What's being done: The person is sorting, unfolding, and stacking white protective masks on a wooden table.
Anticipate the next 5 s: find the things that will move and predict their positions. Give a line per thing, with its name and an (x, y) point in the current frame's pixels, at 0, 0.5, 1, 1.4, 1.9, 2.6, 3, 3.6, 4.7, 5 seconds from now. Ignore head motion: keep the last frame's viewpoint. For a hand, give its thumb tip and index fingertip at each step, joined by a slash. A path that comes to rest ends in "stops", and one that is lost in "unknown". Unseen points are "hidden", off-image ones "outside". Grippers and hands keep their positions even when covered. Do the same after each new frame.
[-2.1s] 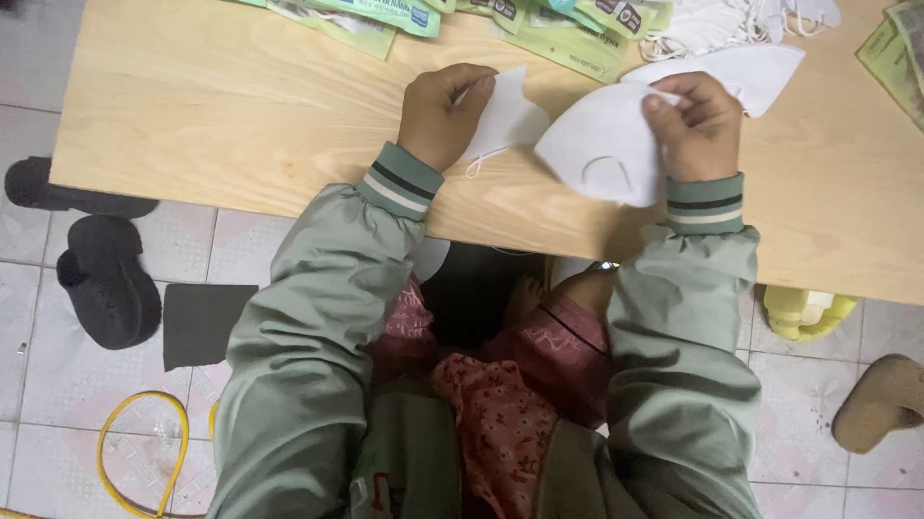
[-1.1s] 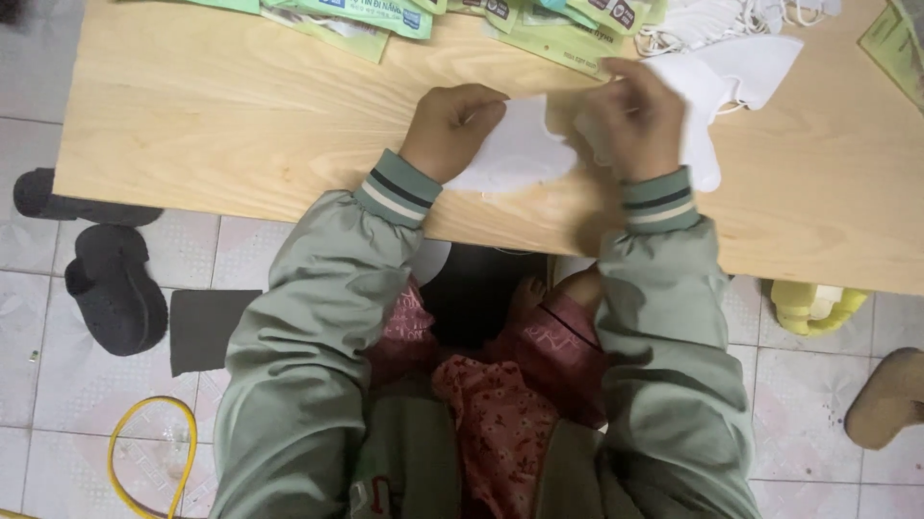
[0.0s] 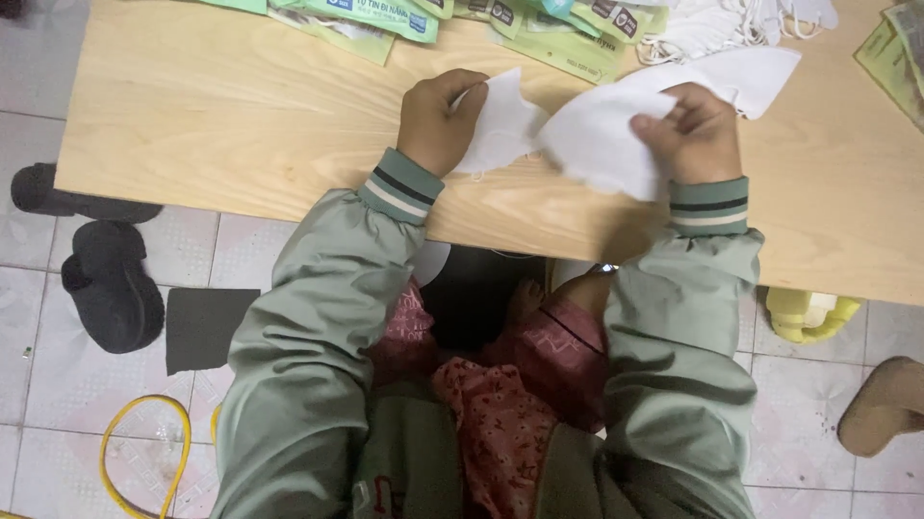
stack of white masks: (500, 125) (511, 158) (517, 166) (516, 153) (510, 159) (508, 154) (494, 152) (507, 173) (507, 156) (484, 162)
white folded mask: (606, 138) (519, 163) (521, 169) hidden hidden hidden hidden hidden hidden hidden
white folded mask: hidden (668, 117) (668, 117) (668, 117) (661, 111) (664, 101) (595, 154) (518, 175) hidden hidden
white folded mask: hidden hidden hidden hidden hidden hidden hidden (666, 123) (633, 124) (558, 162)
left hand: (480, 91)/(485, 84) (503, 113)/(510, 106) (516, 139)/(525, 101) (496, 128)/(506, 57) (493, 126)/(514, 92) (487, 123)/(509, 94) (487, 114)/(505, 89) (509, 124)/(524, 104) (491, 114)/(508, 99) (501, 106)/(511, 96)
right hand: (637, 122)/(654, 94) (535, 142)/(557, 144) (526, 140)/(546, 133) (688, 104)/(727, 87) (677, 116)/(721, 84) (701, 95)/(713, 80) (625, 119)/(637, 98) (520, 143)/(531, 128) (679, 97)/(688, 85) (578, 130)/(596, 131)

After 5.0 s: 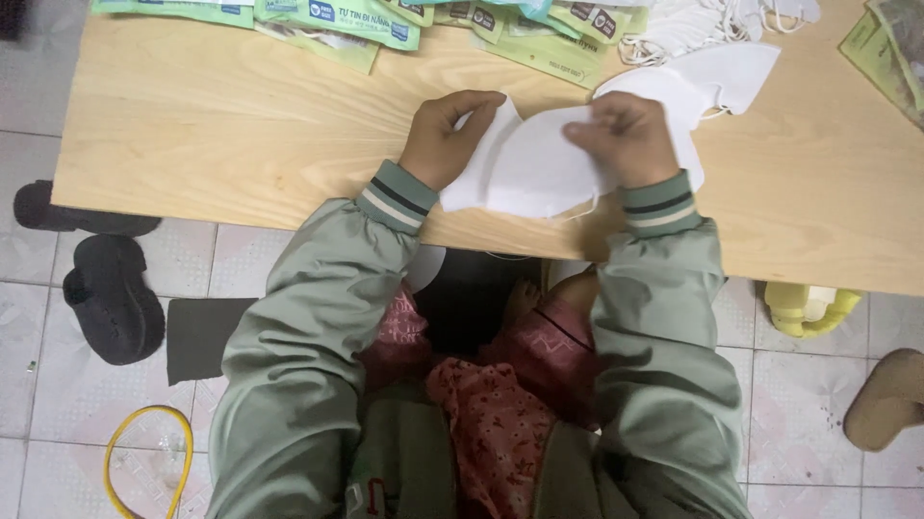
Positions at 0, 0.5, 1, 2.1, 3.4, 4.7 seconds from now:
stack of white masks: (476, 166) (500, 169) (502, 166) (504, 175) (502, 169) (500, 163)
white folded mask: (549, 163) (503, 169) hidden hidden hidden hidden
white folded mask: hidden hidden (641, 115) (511, 175) hidden hidden
white folded mask: hidden hidden hidden (652, 119) (626, 125) (614, 104)
left hand: (491, 110)/(500, 100) (488, 132)/(505, 103) (485, 130)/(503, 117) (509, 128)/(510, 115) (482, 136)/(500, 121) (481, 128)/(494, 116)
right hand: (569, 131)/(587, 131) (544, 124)/(546, 111) (659, 121)/(696, 93) (523, 153)/(543, 145) (680, 105)/(677, 97) (661, 98)/(673, 102)

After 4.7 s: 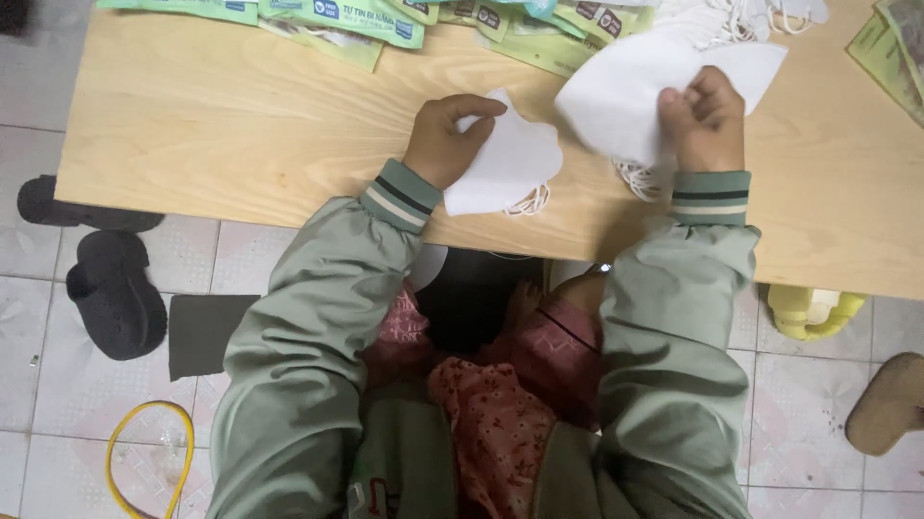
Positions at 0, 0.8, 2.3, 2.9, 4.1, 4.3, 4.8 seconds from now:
stack of white masks: (505, 160) (508, 171) (485, 177) (513, 170) (505, 173) (502, 174) (511, 162)
white folded mask: (621, 101) (512, 171) hidden hidden hidden hidden hidden
white folded mask: hidden (662, 120) (553, 161) (516, 170) hidden hidden hidden
left hand: (487, 124)/(500, 113) (495, 136)/(504, 116) (500, 120)/(508, 112) (492, 139)/(510, 100) (497, 100)/(506, 125) (508, 130)/(507, 115) (485, 130)/(504, 103)
right hand: (668, 95)/(681, 99) (540, 138)/(539, 128) (581, 132)/(599, 147) (616, 101)/(622, 101) (543, 173)/(541, 152) (531, 170)/(524, 154) (658, 132)/(675, 124)

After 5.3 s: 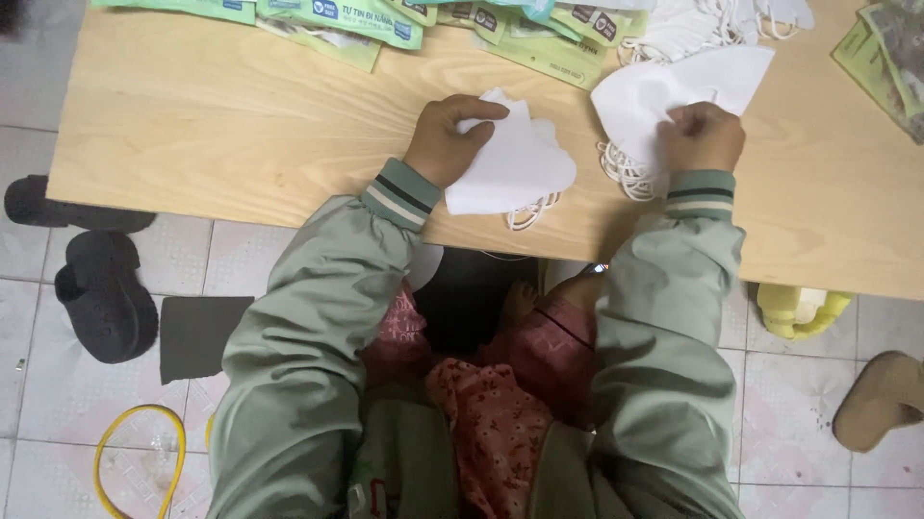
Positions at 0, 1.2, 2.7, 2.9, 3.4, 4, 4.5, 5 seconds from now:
stack of white masks: (511, 160) (495, 84) (454, 88) (454, 87) (457, 88) (491, 94) (512, 110) (499, 110)
left hand: (486, 130)/(501, 115) (446, 77)/(421, 38) (458, 132)/(452, 104) (465, 126)/(455, 100) (471, 133)/(448, 102) (475, 133)/(464, 107) (490, 134)/(477, 133) (489, 145)/(475, 123)
right hand: (675, 129)/(674, 120) (504, 152)/(497, 118) (478, 139)/(499, 97) (476, 131)/(498, 102) (476, 132)/(507, 108) (489, 128)/(520, 109) (494, 139)/(526, 123) (505, 142)/(528, 129)

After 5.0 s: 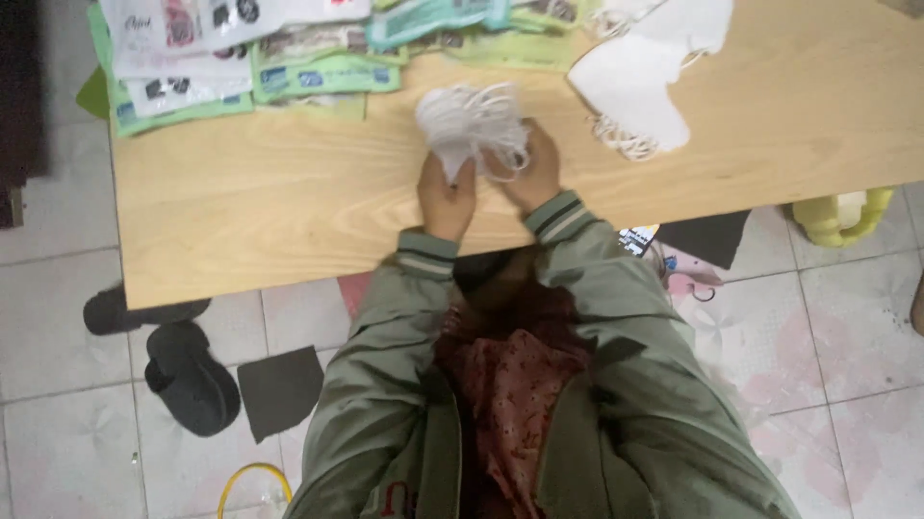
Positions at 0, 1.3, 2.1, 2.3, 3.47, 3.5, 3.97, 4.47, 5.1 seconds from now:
stack of white masks: (469, 125) (448, 161) stops
left hand: (470, 159)/(453, 142) (440, 166)/(441, 147) (433, 160)/(441, 143) (432, 159)/(442, 142) (422, 159)/(441, 144) stops
right hand: (482, 153)/(500, 134) (516, 168)/(500, 157) (506, 174)/(504, 149) (492, 177)/(516, 129) (507, 172)/(498, 159) (506, 173)/(498, 160) (504, 174)/(501, 154) stops

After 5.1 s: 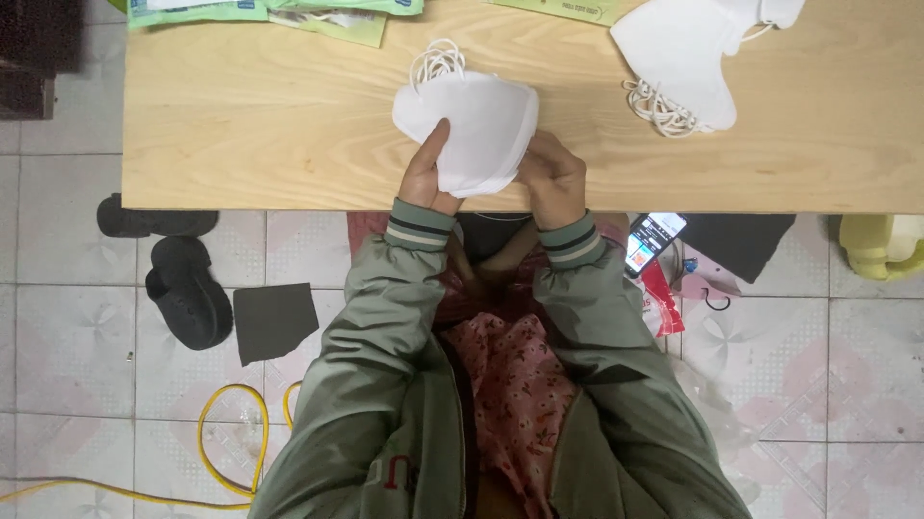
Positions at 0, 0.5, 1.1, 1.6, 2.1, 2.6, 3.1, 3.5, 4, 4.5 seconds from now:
right hand: (518, 158)/(522, 137) (530, 152)/(524, 131) (531, 147)/(525, 128) (530, 143)/(524, 126) (538, 142)/(531, 120) (530, 145)/(537, 116) (533, 150)/(531, 124) (539, 147)/(533, 124) (522, 149)/(547, 100) (520, 152)/(527, 124)

